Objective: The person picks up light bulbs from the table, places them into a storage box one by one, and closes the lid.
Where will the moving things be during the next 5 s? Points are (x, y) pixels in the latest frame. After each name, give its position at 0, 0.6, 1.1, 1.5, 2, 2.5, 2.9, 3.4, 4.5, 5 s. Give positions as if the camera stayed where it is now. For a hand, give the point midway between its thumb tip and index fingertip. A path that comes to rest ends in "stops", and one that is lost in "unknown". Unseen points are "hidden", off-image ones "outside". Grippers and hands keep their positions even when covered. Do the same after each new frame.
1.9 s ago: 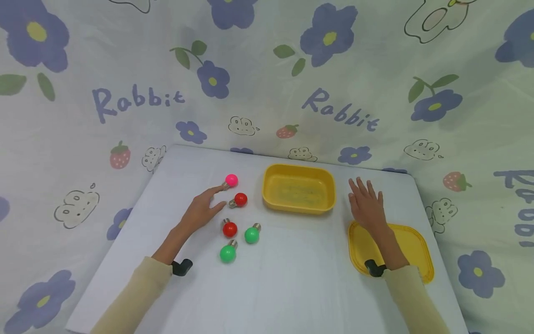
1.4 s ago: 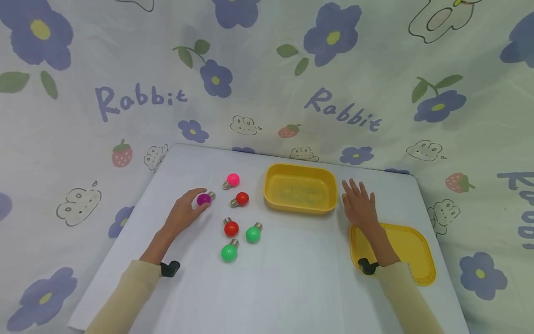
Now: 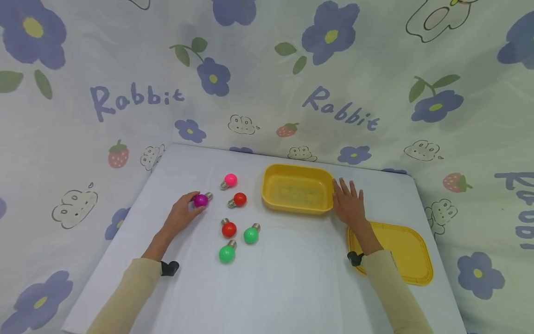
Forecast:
purple light bulb: (201, 200) (202, 198) (221, 186) (248, 185) (278, 185) (293, 187) (302, 187) (310, 188) (309, 179) (309, 179)
left hand: (191, 202) (190, 199) (210, 188) (238, 186) (269, 185) (286, 188) (294, 186) (301, 186) (299, 177) (266, 166)

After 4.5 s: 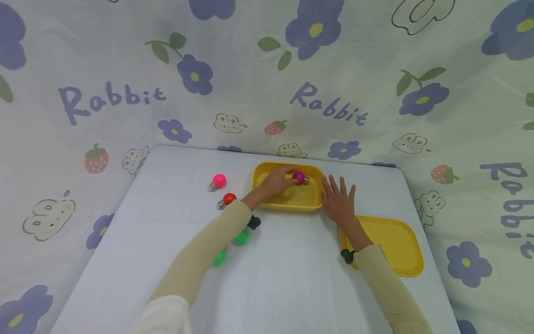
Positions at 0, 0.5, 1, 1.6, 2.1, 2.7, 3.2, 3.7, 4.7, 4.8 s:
pink light bulb: (219, 181) (219, 181) (219, 181) (219, 181) (219, 179) (227, 170) (257, 165) (283, 175) (301, 189) (301, 189)
left hand: (289, 175) (254, 165) (207, 168) (204, 181) (207, 181) (218, 170) (247, 166) (274, 177) (294, 189) (293, 189)

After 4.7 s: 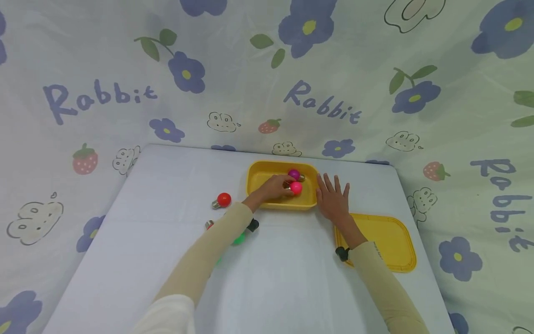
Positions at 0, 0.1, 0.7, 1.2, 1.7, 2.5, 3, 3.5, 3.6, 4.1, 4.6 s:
red light bulb: (224, 199) (224, 199) (224, 199) (224, 199) (224, 199) (224, 199) (225, 201) (228, 192) (230, 188) (249, 176) (277, 178)
left hand: (288, 188) (288, 188) (285, 187) (267, 176) (222, 179) (207, 202) (214, 202) (217, 192) (218, 189) (239, 177) (267, 179)

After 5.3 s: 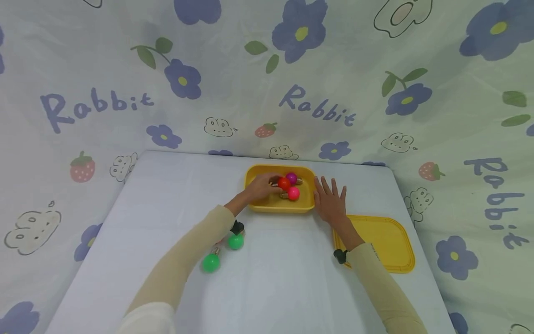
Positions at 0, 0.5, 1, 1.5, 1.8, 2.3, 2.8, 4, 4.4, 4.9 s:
red light bulb: (212, 236) (212, 236) (212, 236) (212, 236) (212, 236) (212, 236) (212, 236) (212, 229) (215, 229) (219, 223)
left hand: (275, 184) (274, 184) (274, 186) (273, 186) (271, 181) (254, 182) (211, 201) (200, 231) (201, 230) (203, 226)

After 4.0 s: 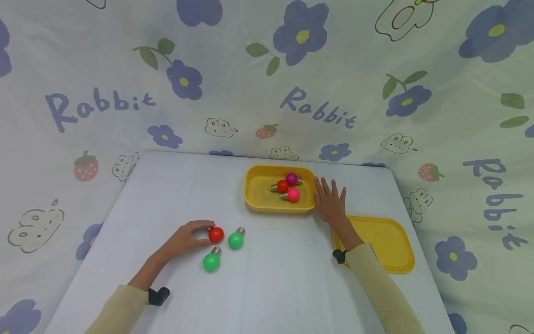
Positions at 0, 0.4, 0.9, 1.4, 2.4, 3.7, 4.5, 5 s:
red light bulb: (215, 235) (218, 234) (221, 228) (230, 210) (268, 180) (279, 178) stops
left hand: (203, 236) (203, 235) (205, 231) (215, 213) (254, 182) (265, 178) (265, 180) (263, 174)

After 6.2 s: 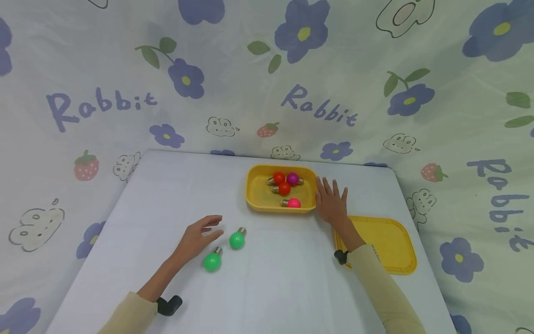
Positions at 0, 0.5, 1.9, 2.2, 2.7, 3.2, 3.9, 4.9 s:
green light bulb: (213, 262) (213, 262) (214, 257) (213, 255) (215, 227) (235, 206) (263, 191) (273, 193)
left hand: (213, 226) (203, 250) (207, 259) (205, 256) (206, 228) (225, 206) (254, 191) (266, 194)

